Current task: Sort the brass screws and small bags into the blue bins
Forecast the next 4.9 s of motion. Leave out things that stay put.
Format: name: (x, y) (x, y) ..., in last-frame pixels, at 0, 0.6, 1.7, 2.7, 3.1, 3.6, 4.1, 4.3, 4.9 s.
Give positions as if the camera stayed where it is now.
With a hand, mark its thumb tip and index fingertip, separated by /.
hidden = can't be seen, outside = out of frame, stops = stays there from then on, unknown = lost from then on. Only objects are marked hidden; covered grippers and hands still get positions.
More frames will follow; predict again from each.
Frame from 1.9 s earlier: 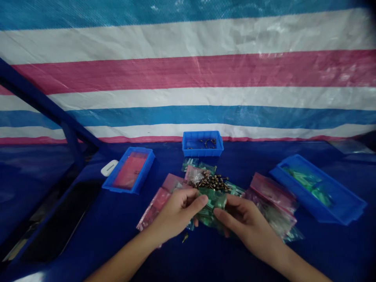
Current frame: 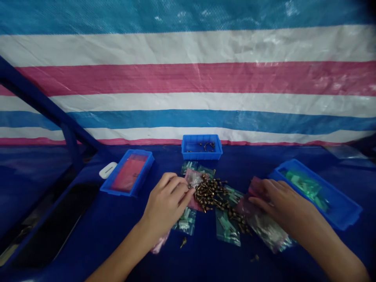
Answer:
pink bag of metal parts: (262, 218) (254, 190) (208, 222) (209, 202) (190, 189) (125, 170) (131, 171) (126, 173) (126, 173)
reddish pink zip bag: (149, 214) (149, 214) (149, 214) (149, 214) (149, 214) (149, 214) (149, 214) (149, 214) (155, 222)
left hand: (192, 190)/(191, 193) (203, 205)/(204, 187) (211, 219)/(212, 216) (205, 209)/(209, 206) (187, 191)/(185, 189) (119, 166)/(124, 164) (115, 176)/(131, 169) (151, 174)/(161, 168) (162, 209)/(169, 195)
right hand: (251, 196)/(257, 194) (264, 185)/(262, 183) (225, 207)/(224, 211) (223, 218)/(222, 204) (222, 215)/(219, 197) (225, 214)/(219, 210) (226, 209)/(221, 209) (228, 196)/(224, 191) (229, 198)/(228, 198)

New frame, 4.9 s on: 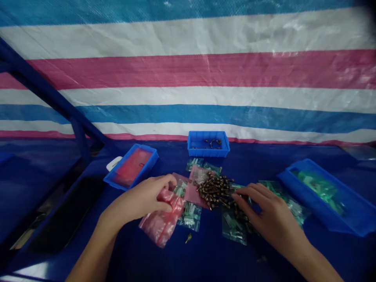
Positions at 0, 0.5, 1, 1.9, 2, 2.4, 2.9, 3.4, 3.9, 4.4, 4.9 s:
reddish pink zip bag: (162, 217) (201, 203) (217, 213) (217, 215) (220, 217) (221, 202) (214, 216) (229, 200) (172, 166) (130, 168) (136, 162)
left hand: (168, 204)/(175, 191) (188, 196)/(186, 191) (204, 213)/(202, 210) (207, 207)/(213, 201) (204, 205)/(212, 219) (209, 210)/(210, 190) (214, 218)/(205, 221) (218, 226)/(220, 215) (158, 163)/(160, 163) (119, 162)/(126, 162) (132, 164)/(132, 167)
right hand: (236, 197)/(235, 196) (229, 218)/(221, 199) (229, 223)/(215, 210) (234, 211)/(232, 204) (237, 212)/(234, 221) (233, 214)/(228, 201) (228, 220)/(220, 212) (230, 217)/(224, 205) (224, 225)/(220, 224) unknown

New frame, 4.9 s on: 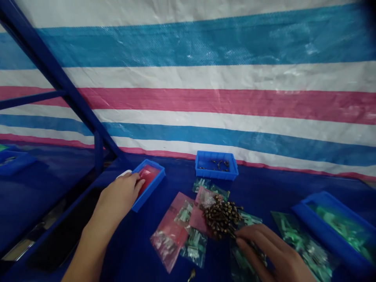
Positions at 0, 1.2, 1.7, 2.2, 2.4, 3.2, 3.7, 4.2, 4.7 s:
reddish pink zip bag: (146, 177) (138, 183) stops
left hand: (142, 179)/(141, 182) (210, 226)/(212, 220) (229, 251)/(225, 239) (228, 253)/(222, 249) (225, 249)/(225, 247) (212, 226)/(212, 221) stops
right hand: (242, 245)/(238, 239) (239, 234)/(233, 234) (234, 237)/(232, 238) (228, 246)/(235, 262) (229, 250)/(233, 260) (235, 219)/(230, 209) (242, 221)/(242, 216) (247, 221)/(246, 219) (242, 219)/(242, 215)

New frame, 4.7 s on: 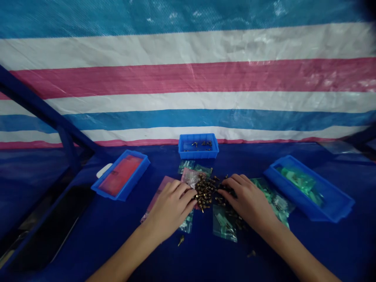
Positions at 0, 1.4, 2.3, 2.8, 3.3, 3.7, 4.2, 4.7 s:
brass screw: hidden (204, 206) (212, 146) hidden hidden hidden hidden hidden
brass screw: hidden hidden hidden hidden hidden (201, 207) (207, 154) hidden
left hand: (196, 201)/(198, 195) (205, 210)/(206, 208) (194, 198)/(194, 190) (189, 197)/(191, 193) (199, 205)/(198, 198) (205, 212)/(203, 210) (191, 195)/(185, 197) (187, 193)/(182, 196)
right hand: (222, 189)/(223, 186) (214, 214)/(204, 209) (218, 152)/(217, 147) (222, 189)/(219, 186) (212, 200)/(208, 197) (209, 213)/(200, 209) (210, 160)/(210, 161) (217, 178)/(212, 174)

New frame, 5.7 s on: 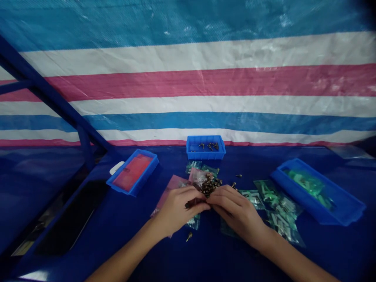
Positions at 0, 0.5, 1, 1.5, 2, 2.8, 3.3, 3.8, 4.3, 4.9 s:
brass screw: (207, 201) (207, 201) (208, 145) hidden hidden hidden hidden hidden hidden hidden
brass screw: hidden hidden hidden hidden hidden (208, 196) (208, 199) (209, 200) (216, 146) hidden
left hand: (210, 206)/(207, 203) (198, 192)/(196, 191) (194, 188)/(189, 193) (194, 188)/(190, 193) (196, 189)/(191, 194) (205, 200)/(211, 194) (205, 204)/(208, 201) (209, 208)/(206, 186) (196, 189)/(192, 188) (192, 187)/(192, 184)
right hand: (214, 206)/(205, 204) (212, 204)/(209, 206) (212, 149)/(212, 144) (222, 183)/(219, 181) (224, 183)/(222, 183) (209, 199)/(207, 200) (211, 199)/(210, 204) (213, 202)/(211, 201) (218, 149)/(218, 149) (210, 192)/(205, 176)

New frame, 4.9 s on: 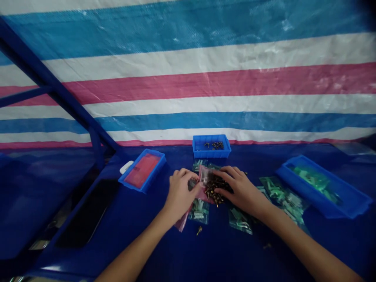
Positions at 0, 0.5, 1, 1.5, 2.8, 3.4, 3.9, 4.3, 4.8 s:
pale pink bag of silver parts: (204, 181) (197, 171) (214, 182) (216, 180) (212, 193) (152, 158) (147, 165) (146, 167) (144, 168)
left hand: (200, 184)/(200, 181) (190, 168)/(188, 170) (199, 174)/(202, 180) (209, 182)/(206, 191) (205, 197)/(218, 202) (154, 161)/(156, 158) (139, 167)/(148, 163) (131, 177)/(149, 169) (184, 181)/(180, 177)
right hand: (217, 188)/(212, 173) (225, 180)/(221, 172) (224, 181)/(220, 179) (219, 189)/(216, 195) (232, 199)/(226, 199) (231, 188)/(226, 180) (231, 187)/(224, 184) (230, 185)/(223, 182) (225, 187)/(222, 186)

